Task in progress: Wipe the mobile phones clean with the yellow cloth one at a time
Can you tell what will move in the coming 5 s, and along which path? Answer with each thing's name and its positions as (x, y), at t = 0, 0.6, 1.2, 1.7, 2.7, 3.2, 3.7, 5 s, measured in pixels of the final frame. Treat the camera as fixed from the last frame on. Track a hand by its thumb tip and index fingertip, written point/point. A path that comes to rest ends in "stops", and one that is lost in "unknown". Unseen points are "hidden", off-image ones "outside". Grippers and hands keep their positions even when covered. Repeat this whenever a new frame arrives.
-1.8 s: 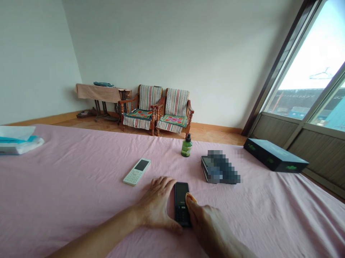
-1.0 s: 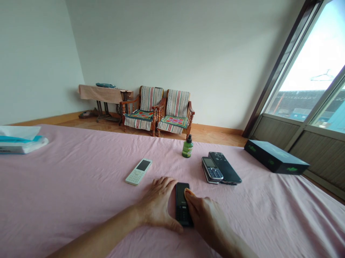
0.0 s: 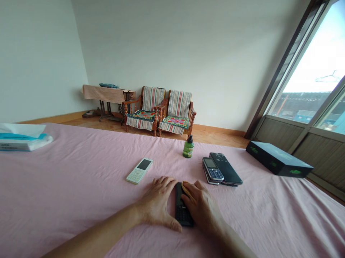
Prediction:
yellow cloth: (185, 186) (184, 187) (180, 190) (181, 188) (183, 184) (193, 183) (191, 195) (176, 182)
left hand: (182, 234)/(182, 184) (183, 235)/(182, 185) (182, 234)/(182, 185) (182, 232)/(182, 186) (184, 231)/(180, 187) (182, 234)/(178, 183) (183, 231)/(180, 184) (181, 226)/(178, 185)
right hand: (185, 194)/(182, 192) (186, 189)/(183, 197) (183, 196)/(177, 199) unknown

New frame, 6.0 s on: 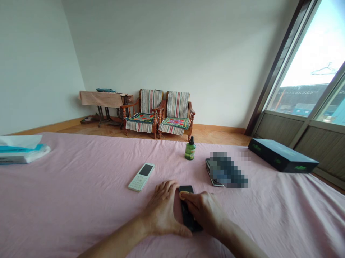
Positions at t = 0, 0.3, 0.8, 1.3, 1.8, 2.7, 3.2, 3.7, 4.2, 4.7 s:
yellow cloth: (184, 194) (186, 207) (193, 187) (193, 208) (187, 213) (199, 214) (194, 214) (188, 217) (197, 216) (197, 212)
right hand: (189, 202)/(185, 207) (193, 214)/(188, 221) (194, 192)/(188, 192) (198, 216)/(195, 226) (199, 220)/(196, 231) (207, 223)/(206, 237) (206, 224)/(205, 237) (203, 224)/(202, 238) (204, 223)/(205, 236) (207, 216)/(199, 225)

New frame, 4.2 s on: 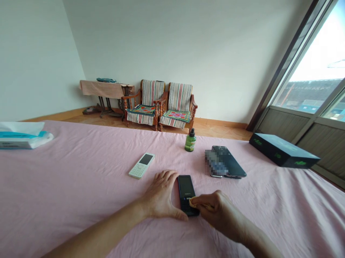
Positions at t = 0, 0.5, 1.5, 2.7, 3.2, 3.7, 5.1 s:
yellow cloth: (192, 202) (193, 198) (186, 208) (196, 208) (191, 205) (192, 205) (197, 200)
right hand: (199, 209)/(199, 220) (202, 202)/(194, 210) (195, 211)/(196, 227) (202, 218)/(196, 224) (197, 210)/(199, 226) (193, 206)/(205, 222) (198, 200)/(204, 218)

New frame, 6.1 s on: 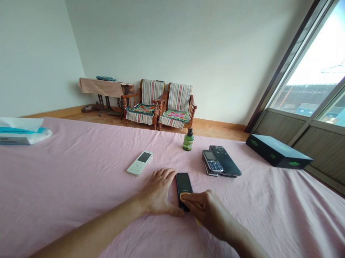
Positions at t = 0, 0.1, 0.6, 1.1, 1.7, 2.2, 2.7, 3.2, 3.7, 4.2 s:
yellow cloth: (184, 196) (182, 196) (188, 205) (186, 207) (193, 196) (195, 206) (188, 209) (184, 209) (192, 206) (189, 192)
right hand: (189, 200)/(194, 217) (188, 201)/(194, 218) (191, 209)/(196, 225) (189, 211)/(192, 228) (198, 204)/(193, 213) (197, 209)/(193, 223) (194, 213)/(192, 228) (193, 214)/(193, 231) (195, 207)/(190, 220) (193, 202)/(189, 212)

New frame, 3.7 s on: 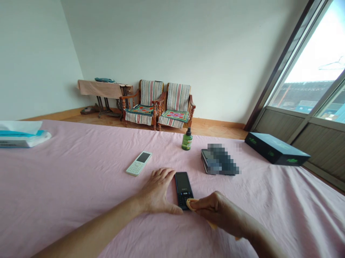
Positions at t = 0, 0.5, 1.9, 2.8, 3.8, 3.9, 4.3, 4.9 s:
black keypad mobile phone: (184, 190) (184, 190) (182, 185) (170, 185) (171, 183) stops
yellow cloth: (190, 204) (187, 191) (196, 193) (178, 168) (191, 180) (192, 182) (193, 169) (183, 168)
left hand: (182, 213)/(179, 173) (182, 213)/(179, 172) (178, 201)/(187, 191) (167, 194)/(166, 201) (169, 191)/(167, 198) (168, 191)/(167, 198) (172, 191)/(174, 182) (175, 189)/(171, 182)
right hand: (193, 205)/(189, 218) (191, 200)/(188, 210) (190, 180)/(187, 192) (180, 176)/(172, 171) (184, 166)/(184, 176) (184, 170)/(185, 178) (192, 168)/(191, 179) (180, 181)/(176, 173)

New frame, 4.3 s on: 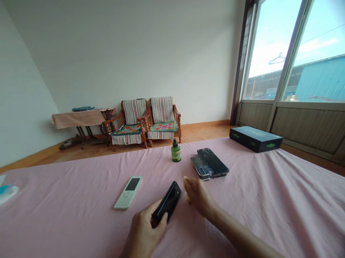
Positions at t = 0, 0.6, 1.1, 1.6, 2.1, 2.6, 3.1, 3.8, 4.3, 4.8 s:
yellow cloth: (186, 182) (176, 184) (182, 196) (187, 198) (188, 197) (184, 193) (172, 192) (164, 207) (181, 179) (163, 206)
left hand: (167, 214)/(169, 203) (170, 212)/(167, 204) (168, 217)/(173, 200) (173, 220)/(171, 196) (168, 215)/(173, 201) (163, 215)/(164, 225) (163, 217)/(166, 225) (164, 215)/(166, 224) (164, 215)/(162, 230) (164, 216)/(166, 224)
right hand: (185, 182)/(185, 194) (176, 200)/(171, 191) (179, 183)/(177, 196) (182, 189)/(183, 200) (182, 185)/(185, 198) (179, 183)/(176, 187) (173, 204)/(166, 207) (172, 221)/(159, 217) (181, 188)/(174, 186) (172, 224)/(158, 208)

